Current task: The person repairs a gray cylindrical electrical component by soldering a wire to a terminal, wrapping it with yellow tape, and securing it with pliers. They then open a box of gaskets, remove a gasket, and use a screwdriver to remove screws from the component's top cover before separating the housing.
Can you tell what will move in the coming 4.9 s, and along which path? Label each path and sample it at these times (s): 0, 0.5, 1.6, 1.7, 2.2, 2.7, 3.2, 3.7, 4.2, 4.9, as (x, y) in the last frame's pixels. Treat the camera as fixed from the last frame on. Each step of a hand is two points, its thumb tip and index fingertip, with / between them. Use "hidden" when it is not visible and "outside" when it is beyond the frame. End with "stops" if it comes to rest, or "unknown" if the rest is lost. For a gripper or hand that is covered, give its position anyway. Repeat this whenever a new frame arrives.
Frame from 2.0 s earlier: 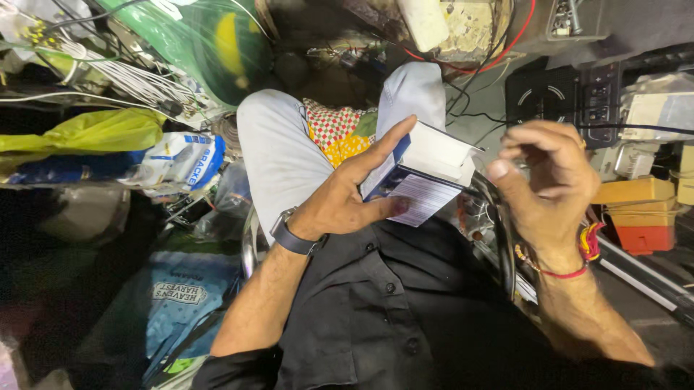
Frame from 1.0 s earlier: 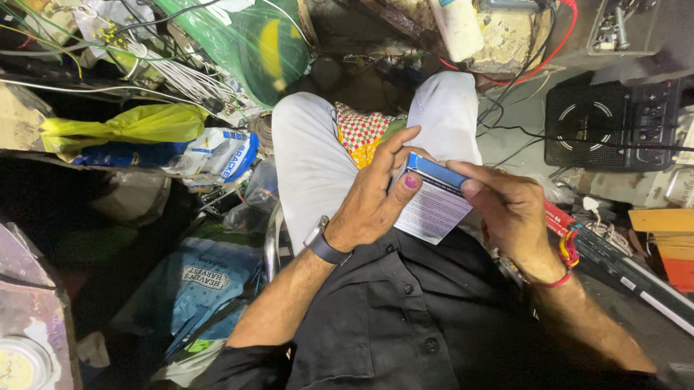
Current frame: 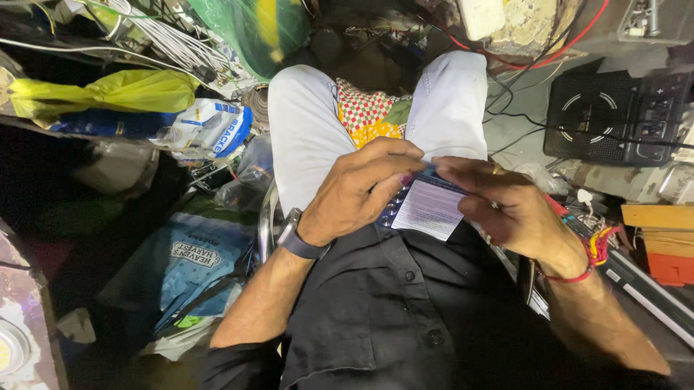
blue cardboard box: (423, 203) (422, 157) (381, 129) (370, 130) (371, 134) (364, 134) (367, 125) (359, 138) (357, 143) (363, 147)
left hand: (406, 182)/(417, 167) (410, 194)/(372, 99) (361, 164)/(319, 122) (355, 163)/(312, 119) (358, 167)/(318, 121) (352, 173)/(349, 162) (340, 159)/(325, 137) (328, 171)/(319, 109) (349, 165)/(347, 136) (355, 167)/(343, 145)
right hand: (465, 208)/(445, 173) (452, 156)/(449, 115) (415, 162)/(406, 89) (413, 158)/(404, 83) (411, 153)/(402, 90) (431, 158)/(394, 98) (394, 163)/(397, 92) (392, 163)/(387, 102) (388, 153)/(390, 123) (385, 158)/(402, 141)

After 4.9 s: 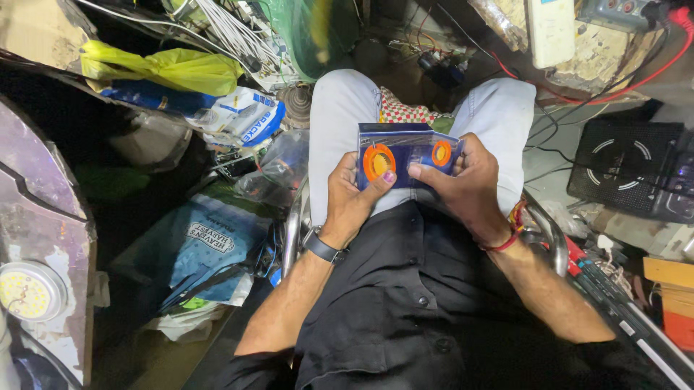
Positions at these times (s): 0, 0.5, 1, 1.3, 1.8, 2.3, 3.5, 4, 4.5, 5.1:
blue cardboard box: (403, 157) (414, 177) (396, 202) (386, 213) (385, 211) (393, 228) (392, 185) (405, 200) (435, 211) (434, 185)
left hand: (394, 175)/(383, 152) (389, 143)/(420, 126) (377, 161)/(394, 164) (375, 144)/(383, 176) (349, 137)/(361, 175) (387, 162)/(380, 185) (384, 127)/(392, 131) (418, 154)/(416, 162) (442, 154)/(426, 175) (431, 169)/(442, 126)
right hand: (422, 172)/(442, 157) (428, 168)/(426, 153) (403, 202)/(403, 192) (394, 217)/(389, 205) (400, 220)/(384, 204) (436, 250)/(385, 223) (398, 205)/(402, 195) (410, 203)/(413, 200) (432, 228)/(424, 210) (456, 189)/(450, 180)

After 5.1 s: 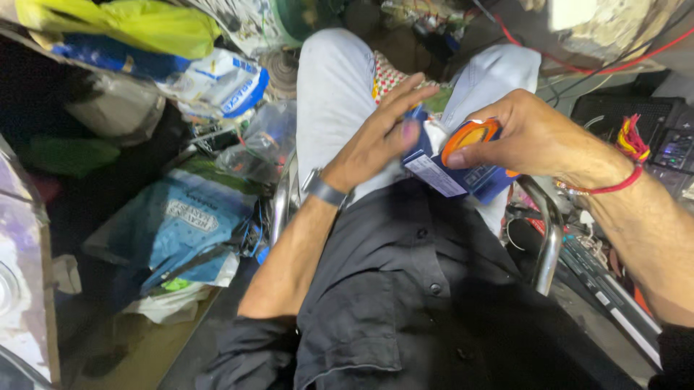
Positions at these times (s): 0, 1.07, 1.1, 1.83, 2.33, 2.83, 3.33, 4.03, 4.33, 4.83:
blue cardboard box: (432, 160) (362, 154) (361, 157) (368, 175) (348, 148) (306, 108) (252, 66) (329, 65) (305, 73) (317, 70)
blue box panel with orange print: (479, 157) (567, 132) (557, 136) (363, 83) hidden hidden hidden hidden hidden hidden
left hand: (431, 142)/(442, 96) (373, 146)/(365, 157) (362, 144)/(357, 155) (366, 184)/(358, 175) (342, 159)/(347, 148) (299, 128)/(308, 121) (271, 104)/(273, 88) (316, 114)/(323, 94) (275, 99)/(284, 87) (277, 98)/(290, 84)
right hand: (454, 164)/(448, 155) (555, 91)/(551, 92) (558, 93)/(553, 95) (347, 23)/outside unknown

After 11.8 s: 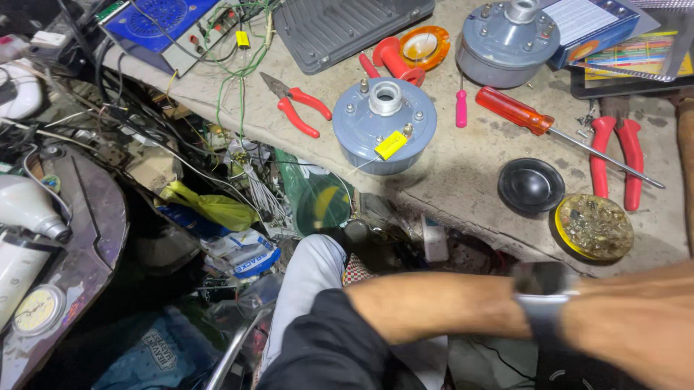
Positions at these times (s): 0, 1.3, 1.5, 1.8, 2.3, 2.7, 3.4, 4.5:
gray cylindrical driver unit with yellow capacitor: (384, 125) outside outside outside outside outside stops
gray cylindrical driver unit: (507, 43) (507, 43) (507, 43) (507, 43) (507, 43) (529, 48) (403, 126) (408, 135)
large red-handled screwdriver: (548, 129) (548, 129) (548, 129) (548, 129) (548, 129) (548, 129) (557, 141) (585, 70)
right hand: (571, 309)/(586, 308) (428, 154)/(427, 144) (436, 173)/(431, 173) (437, 208)/(434, 196) (419, 170)/(419, 152) (424, 165)/(425, 153) (509, 125)/(523, 107) (658, 6)/(641, 11)

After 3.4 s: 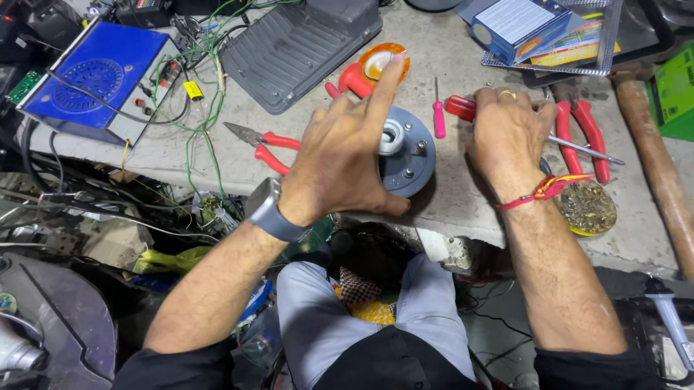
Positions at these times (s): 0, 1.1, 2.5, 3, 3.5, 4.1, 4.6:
gray cylindrical driver unit: (393, 152) (398, 159) (402, 168) (400, 166) (410, 159) (395, 171) (409, 150)
large red-handled screwdriver: (520, 127) (542, 67) (444, 62) (444, 54) (456, 62) (439, 85) (562, 28)
left hand: (404, 201)/(388, 49) (416, 203)/(415, 121) (424, 136)/(441, 128) (449, 137)/(415, 128) (421, 165)/(429, 138) (411, 187)/(411, 157) (429, 136)/(425, 117)
right hand: (475, 121)/(484, 102) (601, 9)/(585, 13) outside/(460, 31) (462, 78)/(477, 46) (431, 127)/(436, 92) (425, 128)/(429, 103) (578, 12)/(582, 6)

